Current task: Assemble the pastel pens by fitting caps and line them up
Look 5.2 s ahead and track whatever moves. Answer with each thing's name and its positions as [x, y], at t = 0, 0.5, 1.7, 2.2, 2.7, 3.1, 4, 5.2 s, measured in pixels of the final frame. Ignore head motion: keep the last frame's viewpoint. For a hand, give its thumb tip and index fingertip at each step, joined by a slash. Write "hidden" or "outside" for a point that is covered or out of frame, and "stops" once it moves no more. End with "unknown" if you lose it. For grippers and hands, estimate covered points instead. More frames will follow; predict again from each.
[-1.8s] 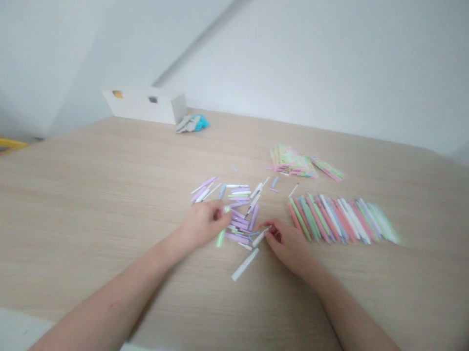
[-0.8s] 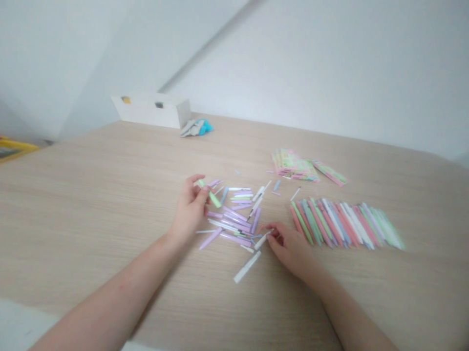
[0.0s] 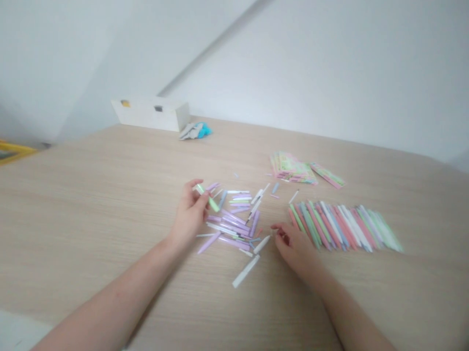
green pen upper barrel with clip: [208, 198] [210, 199] [213, 206] [218, 207] [225, 214] [231, 220] [235, 239] [235, 238]
left hand: [211, 192]/[203, 182] [213, 194]/[206, 183] [217, 196]/[212, 187] [223, 198]/[217, 189] unknown
right hand: [279, 236]/[270, 229] [275, 235]/[267, 233] [246, 238]/[243, 246] [241, 236]/[242, 240] [242, 232]/[243, 237] [248, 234]/[249, 241] [251, 242]/[246, 234] [251, 240]/[248, 239]

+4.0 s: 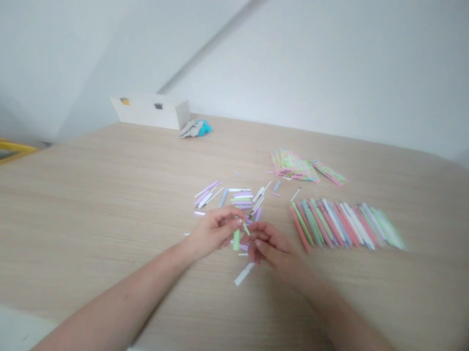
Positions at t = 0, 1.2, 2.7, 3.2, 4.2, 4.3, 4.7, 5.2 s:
green pen upper barrel with clip: [237, 237] [237, 236] [239, 242] [240, 248] [239, 231] [237, 228] [236, 224] [240, 228]
small green pen plunger: [245, 228] [246, 228] [249, 233] [250, 236] [256, 243] [253, 249] [244, 251] hidden
left hand: [245, 222]/[245, 223] [244, 221]/[244, 222] [247, 228]/[247, 228] [249, 236]/[253, 236] [242, 218]/[244, 218] [240, 215]/[243, 212] [238, 213]/[240, 205] [245, 221]/[243, 201]
right hand: [253, 240]/[248, 232] [253, 238]/[250, 237] [255, 238]/[250, 237] [253, 237]/[252, 239] [257, 232]/[256, 238] [254, 236]/[252, 241] [243, 252]/[238, 253] [241, 252]/[240, 247]

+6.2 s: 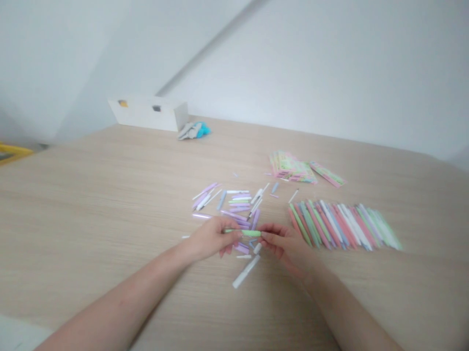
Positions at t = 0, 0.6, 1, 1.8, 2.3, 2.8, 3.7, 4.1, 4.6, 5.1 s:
green pen upper barrel with clip: [244, 233] [250, 235] [250, 235] [213, 186] [214, 187] [219, 191] [232, 214] [236, 221] stops
white ink refill: hidden hidden hidden hidden hidden [242, 210] [258, 221] [259, 226] stops
left hand: [246, 234]/[238, 243] [247, 240]/[238, 251] [248, 241]/[238, 251] [216, 192]/[214, 199] [216, 192]/[215, 198] [220, 196]/[221, 200] [231, 218]/[237, 214] [235, 226]/[242, 219] [235, 230]/[243, 228] [234, 228]/[241, 225]
right hand: [262, 235]/[260, 230] [263, 233]/[263, 229] [262, 233]/[262, 229] [247, 233]/[241, 232] [231, 229]/[231, 231] [251, 224]/[250, 227] [270, 224]/[266, 226] [267, 227]/[258, 224] [265, 229]/[267, 230] [266, 226]/[266, 226]

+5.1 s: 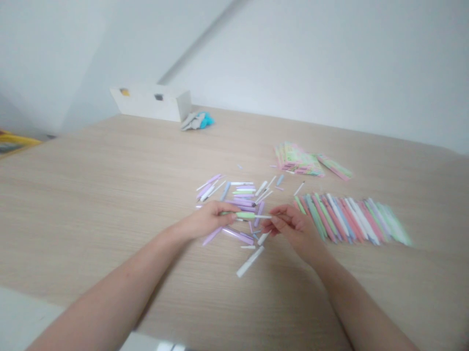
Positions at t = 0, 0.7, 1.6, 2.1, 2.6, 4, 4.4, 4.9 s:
white ink refill: [264, 216] [264, 213] [264, 205] [264, 206] [264, 208] [267, 211] [266, 211] [266, 215]
right hand: [272, 218]/[271, 218] [273, 214]/[272, 214] [257, 234]/[249, 232] [249, 232]/[247, 234] [284, 211]/[283, 210] [289, 212]/[285, 208] [285, 214]/[282, 211] [278, 219]/[276, 215]

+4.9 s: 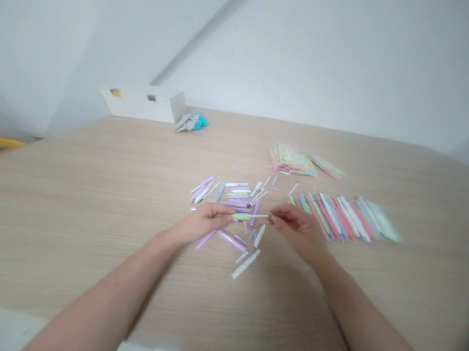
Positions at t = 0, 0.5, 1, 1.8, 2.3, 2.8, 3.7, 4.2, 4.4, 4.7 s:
green pen upper barrel with clip: [239, 216] [238, 218] [234, 204] [225, 191] [225, 191] [227, 194] [235, 209] stops
white ink refill: [260, 215] [259, 218] [255, 202] [241, 185] [242, 185] [244, 189] [255, 209] stops
green tapered pen lower barrel: [238, 193] [238, 193] [238, 193] hidden hidden hidden [294, 211] [289, 215] [291, 214] [297, 215]
left hand: [234, 220]/[242, 219] [234, 221]/[241, 222] [229, 208]/[232, 209] [221, 197]/[224, 199] [221, 197]/[224, 200] [223, 199]/[226, 202] [230, 213]/[234, 213] stops
right hand: [272, 219]/[270, 215] [270, 219]/[267, 220] [279, 196]/[269, 199] [239, 190]/[239, 192] [240, 194]/[240, 197] [249, 193]/[249, 193] [288, 215]/[290, 207] [283, 218]/[285, 211] [286, 218]/[288, 210] [292, 216]/[294, 209]

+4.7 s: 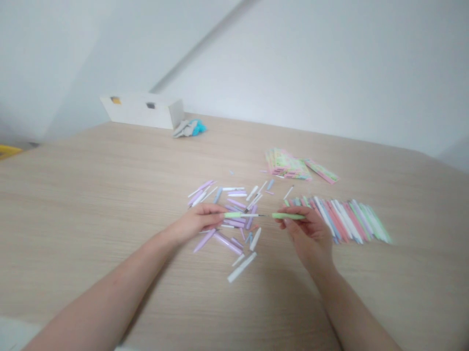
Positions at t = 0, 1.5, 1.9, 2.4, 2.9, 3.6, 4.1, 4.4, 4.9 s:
green pen upper barrel with clip: [232, 214] [233, 224] [234, 225] [234, 226] [231, 221] [231, 222] [234, 223] [231, 222] [234, 224]
green tapered pen lower barrel: [288, 216] [265, 227] [264, 228] [255, 230] [260, 225] [260, 226] [256, 228] [260, 227] [256, 229]
left hand: [225, 218]/[231, 217] [233, 228]/[241, 225] [233, 229]/[240, 226] [235, 229]/[241, 226] [233, 224]/[240, 221] stops
right hand: [285, 218]/[287, 212] [261, 231]/[262, 225] [260, 229]/[259, 228] [261, 225]/[262, 244] [265, 230]/[265, 226] [264, 230]/[264, 221] [266, 227]/[266, 243] [264, 233]/[263, 224] [264, 230]/[263, 239]

